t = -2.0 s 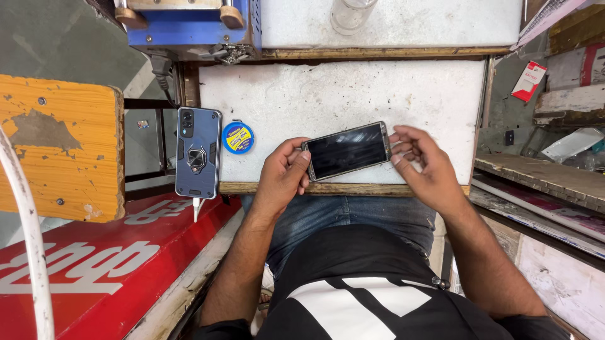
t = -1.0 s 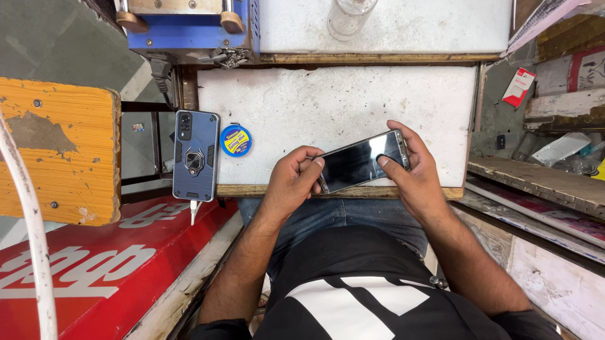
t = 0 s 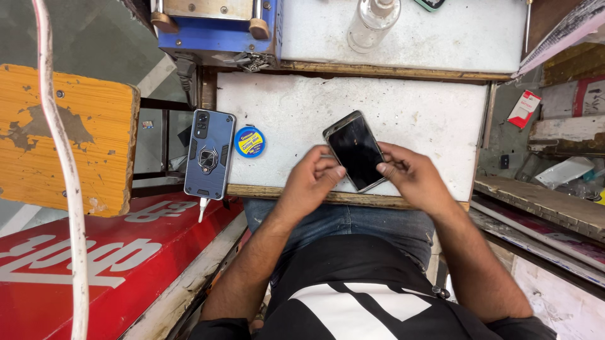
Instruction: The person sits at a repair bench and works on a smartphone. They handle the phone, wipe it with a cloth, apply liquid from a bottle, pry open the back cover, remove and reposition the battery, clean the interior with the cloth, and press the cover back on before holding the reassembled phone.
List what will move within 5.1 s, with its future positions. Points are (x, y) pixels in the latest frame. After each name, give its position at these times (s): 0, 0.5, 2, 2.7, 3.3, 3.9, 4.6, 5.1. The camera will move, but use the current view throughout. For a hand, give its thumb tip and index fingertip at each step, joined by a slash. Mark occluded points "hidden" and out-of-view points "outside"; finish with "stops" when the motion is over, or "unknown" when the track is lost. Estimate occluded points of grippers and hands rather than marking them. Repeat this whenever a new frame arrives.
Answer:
blue wire spool with yellow label: (250, 143) (250, 143) (308, 160) (276, 153) (341, 165) (320, 146) (320, 147) (285, 145)
left hand: (343, 171)/(340, 154) (276, 148)/(261, 130) (306, 162)/(311, 151) (270, 153)/(271, 132) (347, 177)/(348, 173) (320, 155)/(332, 146) (321, 156)/(320, 137) (291, 152)/(279, 124)
right hand: (378, 168)/(371, 147) (380, 139)/(377, 122) (365, 202)/(355, 204) (462, 191)/(445, 181) (339, 221)/(312, 210) (328, 224)/(328, 233) (314, 268)/(320, 260) (406, 166)/(404, 160)

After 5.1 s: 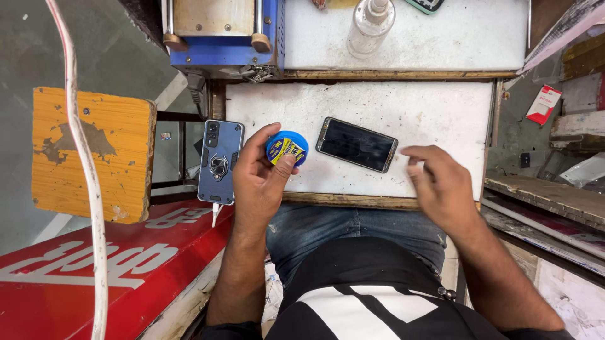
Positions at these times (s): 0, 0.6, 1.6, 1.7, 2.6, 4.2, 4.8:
blue wire spool with yellow label: (286, 150) (376, 272) (355, 179) (355, 188) (336, 166) hidden hidden
left hand: (291, 157)/(280, 130) (368, 288)/(386, 260) (360, 195)/(351, 167) (358, 202)/(354, 175) (339, 184)/(330, 157) unknown
right hand: (405, 167)/(403, 161) (391, 216)/(424, 213) (369, 201)/(378, 200) (362, 199)/(371, 194) (351, 198)/(360, 201) (438, 146)/(433, 158) (439, 144)/(433, 158)

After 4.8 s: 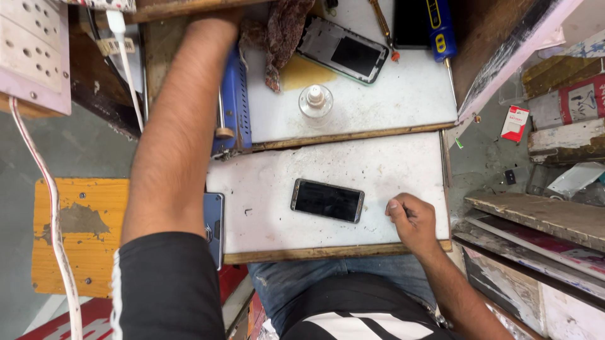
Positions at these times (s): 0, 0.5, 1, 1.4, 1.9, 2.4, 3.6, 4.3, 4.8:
pink patterned cloth: (280, 40) (298, 38) (265, 90) (304, 62) (296, 71) (303, 81) (263, 251) (288, 221) (286, 224)
right hand: (391, 200)/(389, 211) (401, 202)/(395, 205) (306, 136)/(323, 93) (305, 130)/(305, 95) (300, 126)/(306, 89) (298, 128)/(306, 86) (358, 152)/(375, 120) (361, 233)/(361, 197) (365, 224)/(363, 196)

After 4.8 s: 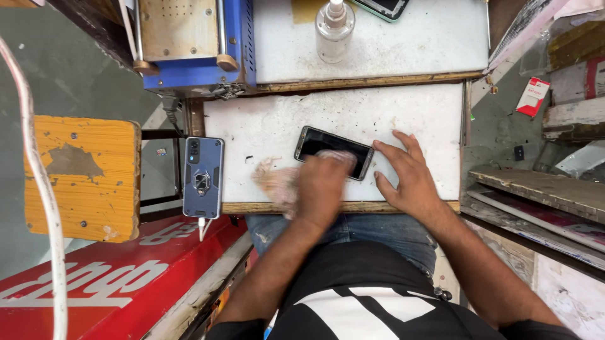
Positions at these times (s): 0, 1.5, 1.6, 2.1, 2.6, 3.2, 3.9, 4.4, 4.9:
pink patterned cloth: (288, 179) (254, 177) (253, 178) (272, 177) (254, 185) (251, 188) (269, 182) (261, 174) (260, 172)
left hand: (333, 164)/(335, 159) (305, 144)/(306, 131) (305, 144)/(304, 131) (334, 147)/(338, 136) (304, 165)/(303, 154) (303, 167)/(303, 158) (325, 163)/(326, 153) (311, 146)/(310, 136) (323, 142)/(323, 130)
right hand: (375, 175)/(376, 143) (394, 136)/(392, 129) (419, 129)/(417, 124) (457, 157)/(454, 145) (417, 170)/(413, 155) stops

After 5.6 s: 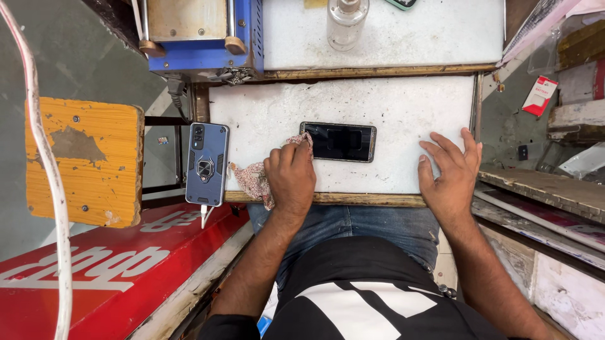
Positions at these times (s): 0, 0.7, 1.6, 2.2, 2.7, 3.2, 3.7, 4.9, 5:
black-screen smartphone: (337, 142) (337, 142) (337, 142) (337, 142) (334, 145) (349, 150) (343, 148) stops
pink patterned cloth: (258, 176) (246, 179) (283, 181) (231, 133) (238, 132) stops
small metal blade: hidden hidden hidden hidden hidden (292, 150) (307, 145) hidden hidden
left hand: (311, 151)/(306, 143) (290, 163)/(285, 157) (273, 151)/(271, 154) (230, 114)/(219, 104) (221, 75)/(213, 72) (287, 144)/(286, 140) (304, 145)/(306, 139) (380, 134)/(377, 132) (380, 137)/(377, 134)
right hand: (424, 159)/(422, 146) (428, 163)/(424, 152) outside (409, 339)/(377, 339) (338, 172)/(337, 124) (346, 160)/(348, 142) (355, 160)/(346, 155) (381, 165)/(392, 141) (381, 165)/(393, 141)

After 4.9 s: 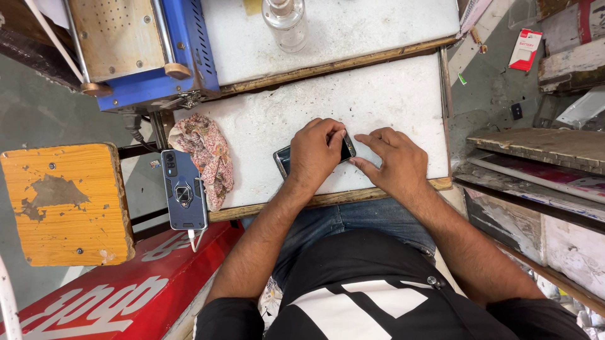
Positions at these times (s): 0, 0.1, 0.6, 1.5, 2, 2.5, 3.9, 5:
pink patterned cloth: (205, 153) (205, 153) (205, 153) (205, 153) (205, 153) (205, 153) (238, 129) (235, 133)
left hand: (344, 133)/(342, 131) (345, 135)/(342, 133) (345, 138)/(343, 137) (349, 147)/(346, 147) (348, 149)/(346, 149) (350, 152)/(347, 154) (226, 131)/(222, 124) (206, 197)/(161, 182)
right hand: (352, 164)/(359, 137) (352, 163)/(360, 137) (352, 164)/(359, 138) (353, 164)/(359, 138) (353, 164)/(358, 138) (353, 164)/(357, 138) (445, 127)/(448, 126) (378, 165)/(374, 165)

